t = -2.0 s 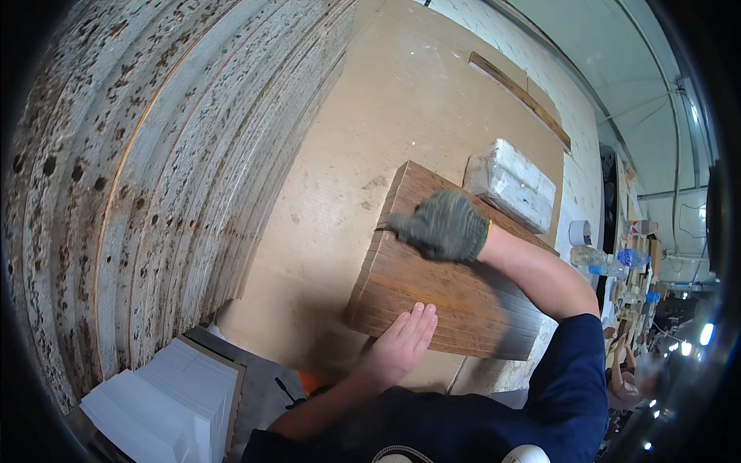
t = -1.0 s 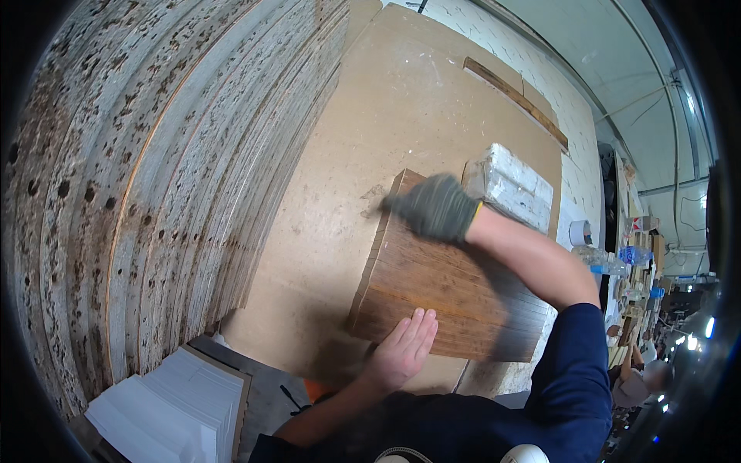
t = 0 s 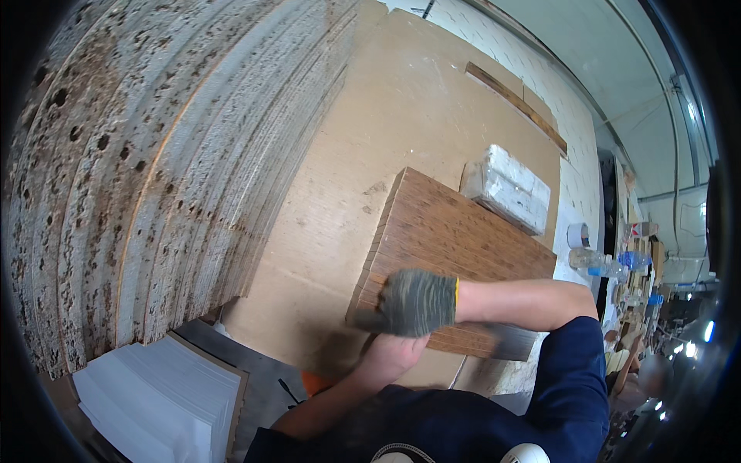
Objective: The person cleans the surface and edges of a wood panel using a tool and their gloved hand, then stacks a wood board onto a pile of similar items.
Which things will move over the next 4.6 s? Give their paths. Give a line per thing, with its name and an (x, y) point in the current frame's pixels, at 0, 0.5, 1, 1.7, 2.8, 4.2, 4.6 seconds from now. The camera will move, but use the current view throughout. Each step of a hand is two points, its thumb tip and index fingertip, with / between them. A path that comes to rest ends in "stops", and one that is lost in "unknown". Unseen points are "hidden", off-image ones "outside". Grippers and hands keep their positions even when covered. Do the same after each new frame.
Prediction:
thin black scraper blade: (353, 323) (364, 242) (430, 202) (515, 147) (524, 168) stops
left hand: (417, 340)/(426, 316) (420, 339)/(428, 315) (422, 334)/(431, 311) (420, 336)/(430, 311) (419, 337)/(427, 310) (355, 129)/(341, 132) (345, 125)/(333, 124)
right hand: (382, 285)/(381, 274) (372, 285)/(363, 270) (386, 272)/(391, 266) (508, 173)/(507, 157) (357, 360)/(344, 333) (452, 339)/(478, 293) (457, 334)/(477, 295)

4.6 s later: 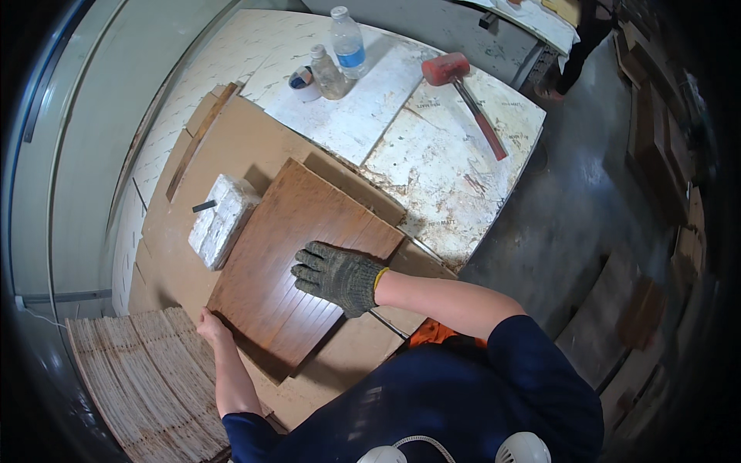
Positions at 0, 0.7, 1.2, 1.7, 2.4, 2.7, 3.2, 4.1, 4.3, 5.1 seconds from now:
left hand: (202, 306)/(205, 309) (199, 306)/(204, 314) (203, 304)/(208, 306) (203, 305)/(210, 315) (234, 341)/(241, 340) (257, 360)/(272, 366) (288, 373)/(297, 374) (283, 354)/(283, 348) (284, 353)/(284, 346) (343, 336)/(298, 327)
right hand: (343, 302)/(301, 279) (338, 301)/(303, 279) (341, 302)/(306, 281) (340, 304)/(304, 282) (344, 303)/(305, 280) (344, 308)/(303, 278) (365, 298)/(315, 262) (381, 271)/(316, 247) (381, 271)/(320, 246) (222, 191)/(205, 162)

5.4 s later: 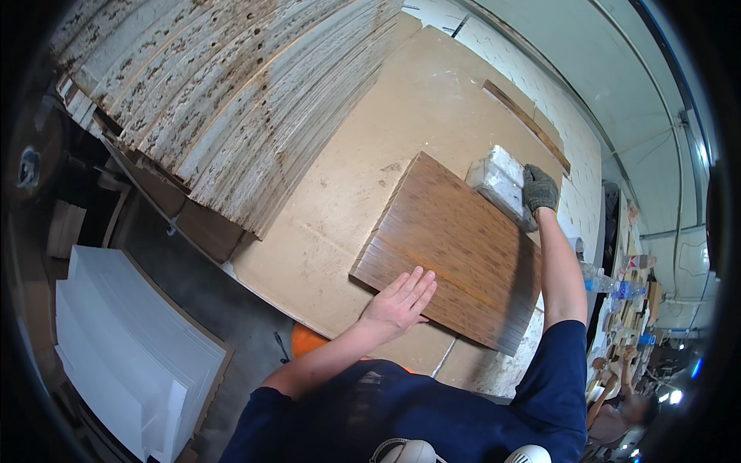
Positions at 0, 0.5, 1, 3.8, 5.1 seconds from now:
thin black scraper blade: (524, 169) (401, 201) hidden hidden (521, 175)
left hand: (423, 321)/(432, 284) (430, 315)/(439, 284) (441, 321)/(457, 298) (448, 319)/(457, 296) (428, 319)/(448, 300)
right hand: (526, 171)/(528, 168) (418, 212)/(411, 198) (412, 226)/(407, 207) (373, 276)/(382, 251) (394, 204)/(400, 189)

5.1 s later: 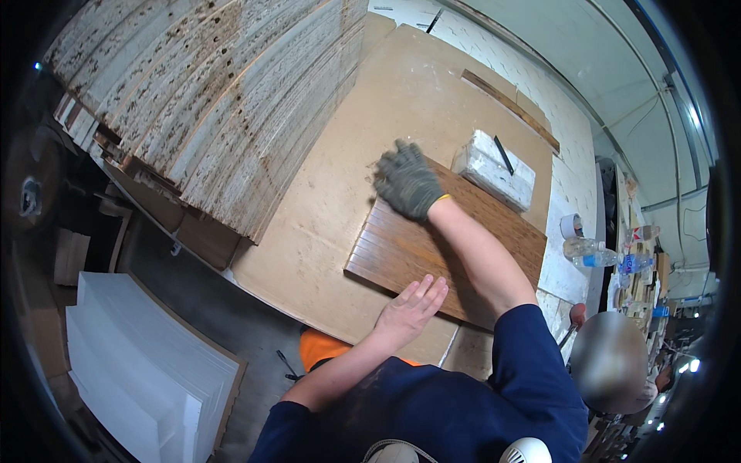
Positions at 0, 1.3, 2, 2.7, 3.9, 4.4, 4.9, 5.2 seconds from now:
left hand: (426, 309)/(443, 288) (363, 154)/(353, 145) (341, 177)/(339, 180) (357, 133)/(355, 137) (365, 124)/(357, 128) (358, 147)/(356, 154) (360, 145)/(358, 149) (371, 132)/(364, 138)
right hand: (376, 199)/(380, 184) (443, 319)/(470, 280) (439, 312)/(464, 275) (445, 311)/(468, 274) (443, 313)/(466, 275) (441, 315)/(464, 277) stops

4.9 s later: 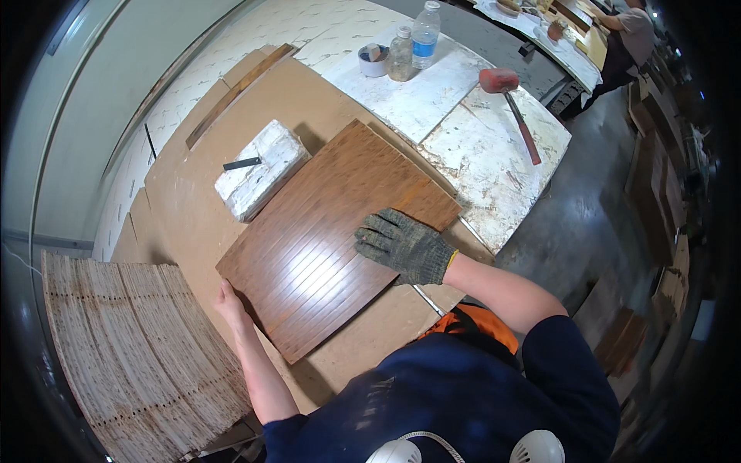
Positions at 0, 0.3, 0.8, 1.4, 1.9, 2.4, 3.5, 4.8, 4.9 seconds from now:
small bundle of brown wood boards: (372, 274) (372, 274) (372, 274) (372, 274) (372, 274) (372, 274) (365, 276) (353, 323) (311, 347)
left hand: (221, 278)/(228, 275) (213, 263)/(219, 265) (248, 307)/(257, 308) (294, 352)/(296, 345) (297, 353)/(287, 348) (313, 343)/(270, 340) (339, 330)/(301, 320) (376, 356)/(324, 354) (360, 398)/(311, 405)
right hand: (393, 277)/(359, 246) (393, 278)/(361, 246) (399, 280)/(367, 240) (406, 272)/(368, 230) (400, 275)/(368, 233) (392, 277)/(359, 239) (408, 272)/(382, 242) (387, 330)/(357, 320) (386, 391)/(372, 391)

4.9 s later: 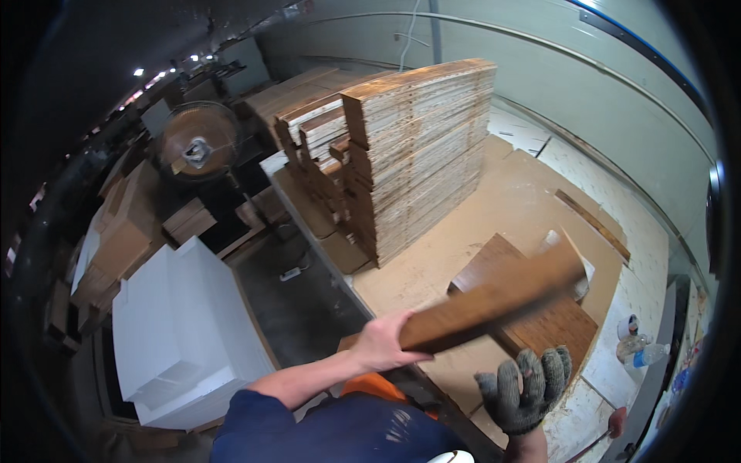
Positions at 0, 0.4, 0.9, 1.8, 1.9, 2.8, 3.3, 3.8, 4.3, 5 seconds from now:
small bundle of brown wood boards: (465, 317) (248, 248) (251, 228) (290, 180) (295, 181) (324, 175) (335, 162) (343, 153) stops
left hand: (427, 357)/(415, 314) (253, 292)/(256, 283) (233, 236)/(246, 244) (278, 168)/(283, 184) (284, 168)/(285, 186) (313, 142)/(327, 153) (313, 145)/(326, 157) (314, 147)/(326, 162) stops
right hand: (484, 377)/(507, 365) (353, 371)/(357, 341) (241, 318)/(260, 288) (239, 215)/(256, 221) (241, 211)/(255, 216) (268, 191)/(273, 198) (276, 182)/(279, 188) (298, 169)/(299, 170) (290, 172)/(297, 170) (283, 191)/(293, 186)

